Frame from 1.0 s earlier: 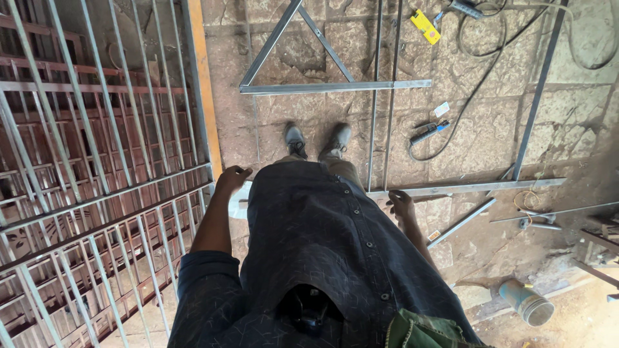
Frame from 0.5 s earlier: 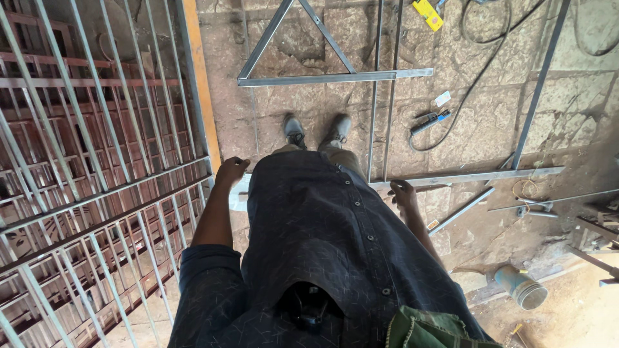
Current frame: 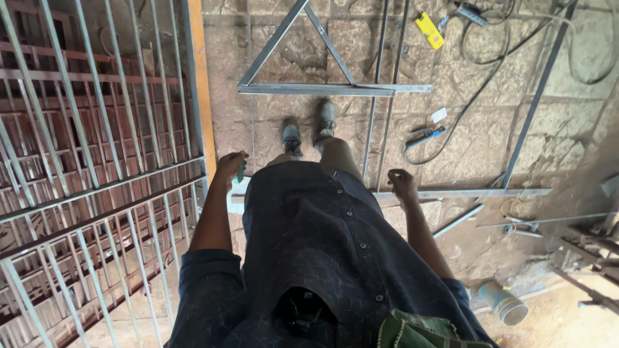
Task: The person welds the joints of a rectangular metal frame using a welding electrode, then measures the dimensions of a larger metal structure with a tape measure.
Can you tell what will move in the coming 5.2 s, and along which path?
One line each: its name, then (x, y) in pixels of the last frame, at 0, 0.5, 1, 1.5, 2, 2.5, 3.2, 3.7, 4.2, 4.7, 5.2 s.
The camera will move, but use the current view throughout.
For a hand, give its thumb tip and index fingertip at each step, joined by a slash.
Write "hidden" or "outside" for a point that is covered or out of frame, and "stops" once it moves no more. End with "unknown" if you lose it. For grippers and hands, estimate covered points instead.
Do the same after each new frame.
small green matchbox: (240, 172) (229, 163) (219, 169) (244, 166) (272, 162) (334, 134) (366, 101) (354, 86) stops
left hand: (244, 151)/(248, 157) (234, 149)/(237, 149) (229, 138)/(226, 142) (241, 131)/(234, 135) (277, 134)/(273, 136) (285, 135)/(281, 122) (228, 68)/(208, 39) (204, 49)/(195, 55) (221, 44)/(213, 47) (220, 46)/(214, 44) (236, 55)/(216, 34)
right hand: (388, 171)/(387, 168) (374, 147)/(374, 145) (380, 138)/(379, 137) (350, 127)/(347, 126) (283, 146)/(276, 145) (339, 138)/(344, 129) (366, 101)/(369, 97) (319, 34)/(319, 27) outside outside (348, 57)/(345, 62)

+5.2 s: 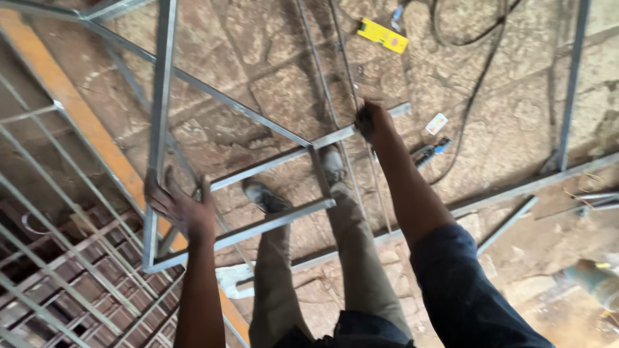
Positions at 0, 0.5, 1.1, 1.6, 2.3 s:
left hand: (210, 176)/(171, 167) (275, 288)/(255, 273) (251, 325)/(227, 319) (231, 309)/(209, 306) (396, 191)/(381, 173)
right hand: (367, 96)/(365, 105) (382, 200)/(377, 184) outside outside (591, 273)/(589, 261)

